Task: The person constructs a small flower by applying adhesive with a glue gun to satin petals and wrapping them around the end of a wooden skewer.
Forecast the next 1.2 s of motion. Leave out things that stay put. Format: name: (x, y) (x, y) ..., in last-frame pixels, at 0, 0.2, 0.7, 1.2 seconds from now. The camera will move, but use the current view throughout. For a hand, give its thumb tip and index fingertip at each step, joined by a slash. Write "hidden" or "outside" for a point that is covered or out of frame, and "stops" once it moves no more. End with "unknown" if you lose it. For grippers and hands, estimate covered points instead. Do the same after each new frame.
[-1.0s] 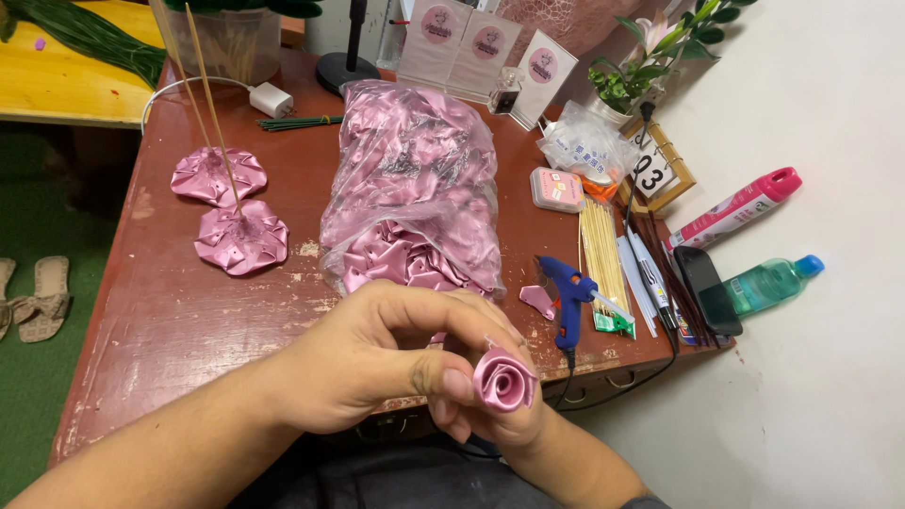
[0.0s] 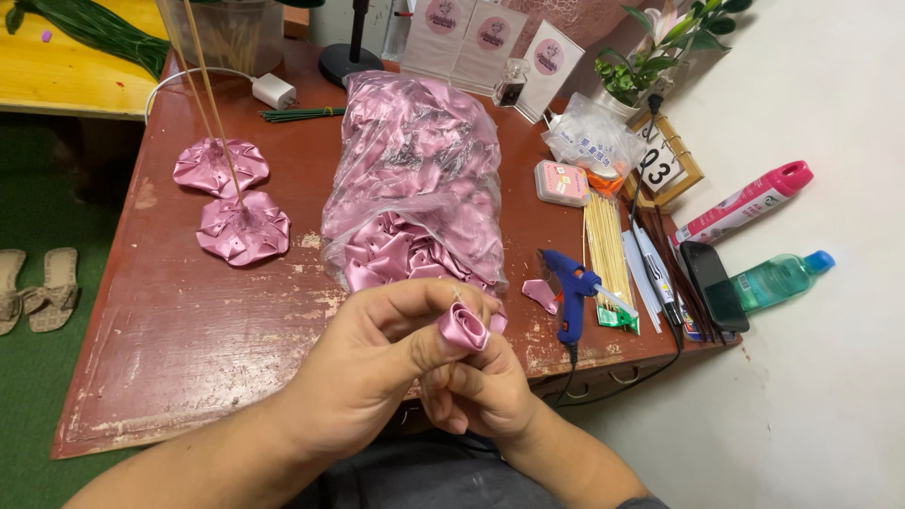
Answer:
pink satin rosebud on a wooden skewer: (462, 329) (445, 317) (368, 248) (468, 228)
left hand: (461, 330)/(476, 322) (447, 325)/(465, 313) (370, 265)/(384, 266) (384, 293)/(385, 249)
right hand: (447, 371)/(435, 387) (447, 368)/(432, 370) (413, 369)/(392, 359) (455, 334)/(446, 315)

